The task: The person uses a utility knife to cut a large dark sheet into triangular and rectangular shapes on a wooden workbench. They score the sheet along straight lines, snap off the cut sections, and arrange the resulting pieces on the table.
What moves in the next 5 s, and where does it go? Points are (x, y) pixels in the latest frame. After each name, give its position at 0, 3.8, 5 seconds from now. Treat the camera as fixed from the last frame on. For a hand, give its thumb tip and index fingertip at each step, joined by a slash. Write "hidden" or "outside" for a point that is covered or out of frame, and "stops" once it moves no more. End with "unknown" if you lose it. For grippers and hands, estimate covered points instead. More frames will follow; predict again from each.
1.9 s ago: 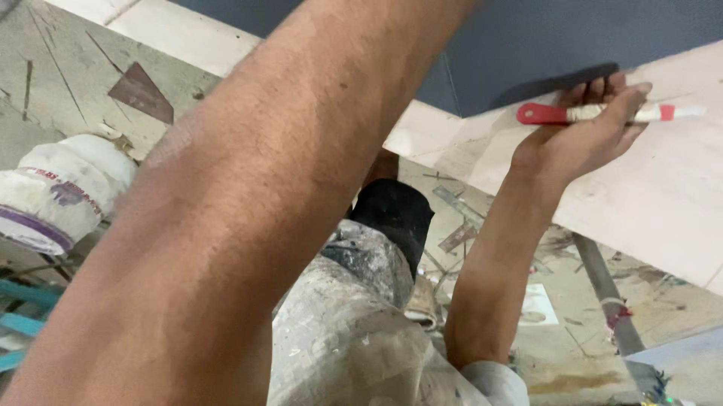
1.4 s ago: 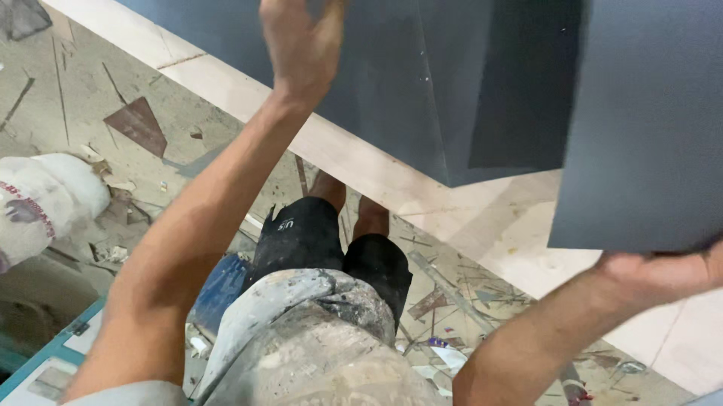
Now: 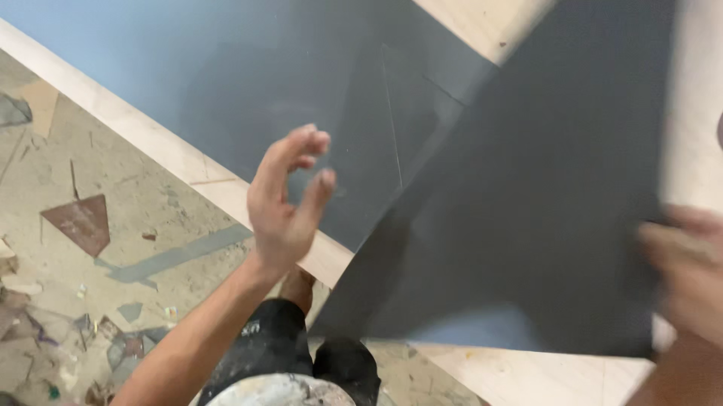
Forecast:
dark triangular sheet piece: (531, 214) (314, 231) (314, 232)
right hand: (589, 214)/(610, 197) (384, 333)/(399, 320) (392, 335)/(400, 326)

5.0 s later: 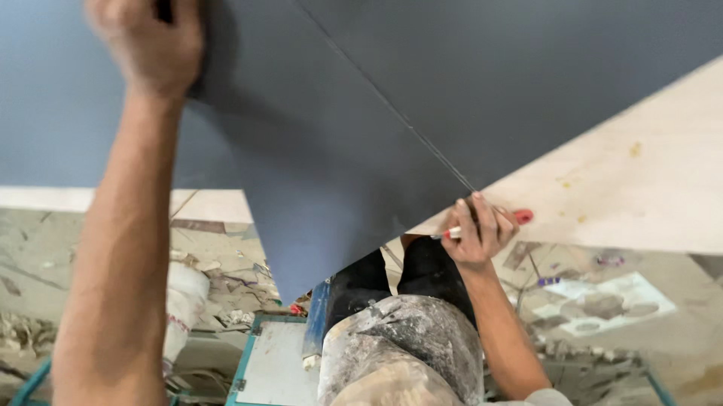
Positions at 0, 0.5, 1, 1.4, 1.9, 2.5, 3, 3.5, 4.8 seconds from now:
red and white utility knife: (483, 226) (482, 227) (483, 227) (485, 224) (491, 214) (499, 211) (490, 204) (472, 201) outside
dark triangular sheet piece: (322, 152) (325, 151) (330, 149) (325, 156) (332, 151) (340, 146) (331, 141) (343, 156) (336, 139)
right hand: (455, 216)/(461, 202) (446, 230)/(461, 200) (454, 216)/(460, 200) (455, 208)/(462, 196) (465, 196)/(468, 182) (477, 192)/(479, 182) (467, 192)/(471, 176) (451, 194)/(450, 172) outside

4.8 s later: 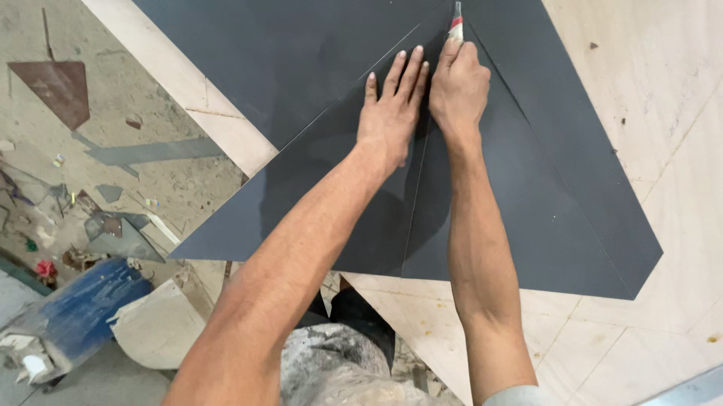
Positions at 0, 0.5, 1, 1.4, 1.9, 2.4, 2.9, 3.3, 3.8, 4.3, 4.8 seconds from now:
red and white utility knife: (455, 32) (454, 35) (454, 37) (453, 36) (446, 64) (428, 154) (456, 133) (450, 35) (449, 38) (441, 84) (420, 185)
left hand: (396, 162)/(423, 65) (390, 145)/(424, 72) (392, 145)/(422, 73) (392, 140)/(423, 71) (394, 144)/(423, 76) (390, 146)/(418, 80) (396, 160)/(421, 65) (393, 163)/(419, 73) (383, 144)/(419, 77) (391, 148)/(421, 77) (394, 164)/(418, 75)
right hand: (453, 33)/(452, 56) (444, 44)/(451, 63) (444, 46)/(450, 66) (444, 44)/(451, 67) (434, 73)/(446, 90) (418, 166)/(429, 178) (449, 139)/(439, 156) (442, 43)/(444, 68) (441, 46)/(446, 68) (429, 94)/(439, 110) (412, 193)/(422, 207)

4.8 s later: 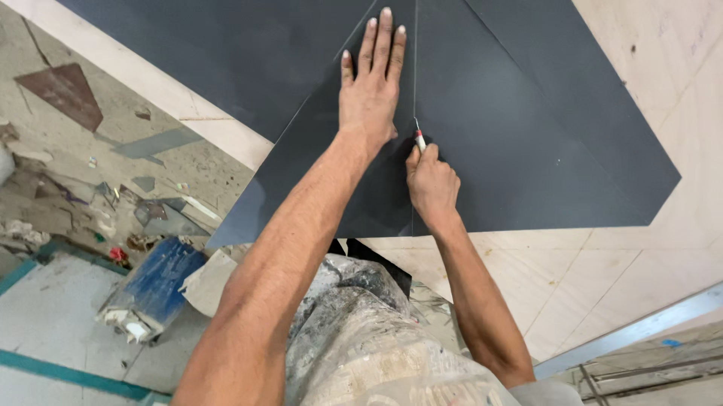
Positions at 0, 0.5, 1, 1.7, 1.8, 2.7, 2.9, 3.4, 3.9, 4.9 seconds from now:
red and white utility knife: (420, 142) outside (424, 20) (425, 154) (426, 153) (423, 124) (423, 125) (419, 222) (426, 147) (422, 244)
left hand: (390, 127)/(399, 29) (392, 132)/(398, 24) (394, 137)/(398, 39) (393, 131)/(399, 27) (394, 126)/(400, 22) (383, 172)/(401, 119) (385, 184)/(401, 125) (374, 179)/(401, 130) (378, 177)/(409, 127) (378, 177)/(409, 131)
right hand: (412, 152)/(424, 164) outside/(426, 20) (417, 31)/(432, 43) (409, 156)/(426, 173) (409, 154)/(426, 171) (418, 133)/(425, 139) (415, 132)/(428, 140) (414, 225)/(426, 233) (420, 157)/(427, 165) (416, 246)/(423, 249)

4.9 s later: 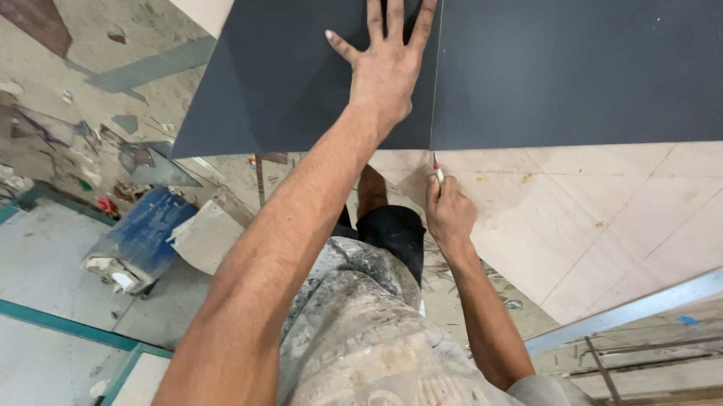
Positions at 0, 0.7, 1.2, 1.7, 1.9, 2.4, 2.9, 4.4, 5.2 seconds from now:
red and white utility knife: (438, 175) (449, 43) (433, 157) (458, 186) (536, 169) (576, 172) (586, 166) (589, 151) (640, 242)
dark triangular sheet piece: (571, 70) (571, 70) (571, 70) (571, 70) (571, 70) (571, 70) (571, 70) (571, 70) (631, 96)
left hand: (388, 78)/outside (389, 80)/(425, 11) (383, 91)/(409, 39) (384, 88)/outside (391, 93)/outside (406, 82)/(440, 3) (420, 82)/outside outside outside
right hand: (431, 176)/(439, 182) (442, 55)/(449, 74) (426, 160)/(439, 171) (450, 181)/(455, 181) (545, 148)/(538, 153) (605, 151)/(607, 146) (591, 135)/(607, 124) (626, 121)/(617, 112) (640, 192)/(664, 173)

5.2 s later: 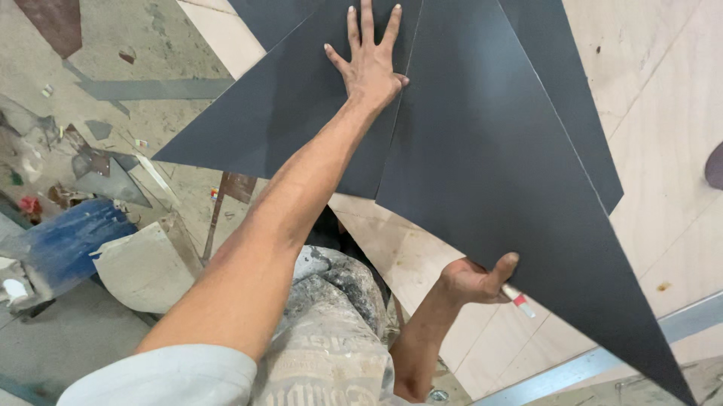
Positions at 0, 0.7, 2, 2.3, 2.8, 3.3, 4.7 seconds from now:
red and white utility knife: (511, 293) (527, 253) (517, 249) (518, 279) (506, 278) (496, 264) outside
dark triangular sheet piece: (503, 186) (487, 139) (481, 141) (496, 160) (497, 163) (487, 166) (545, 321)
left hand: (402, 84)/(396, 8) (430, 11)/outside outside outside outside outside (523, 31)/(618, 56)
right hand: (510, 254)/(527, 245) (542, 229)/(540, 217) (529, 230)/(529, 223) (530, 254)/(535, 245) (516, 255)/(529, 246) (526, 249)/(520, 244) outside/(586, 394)

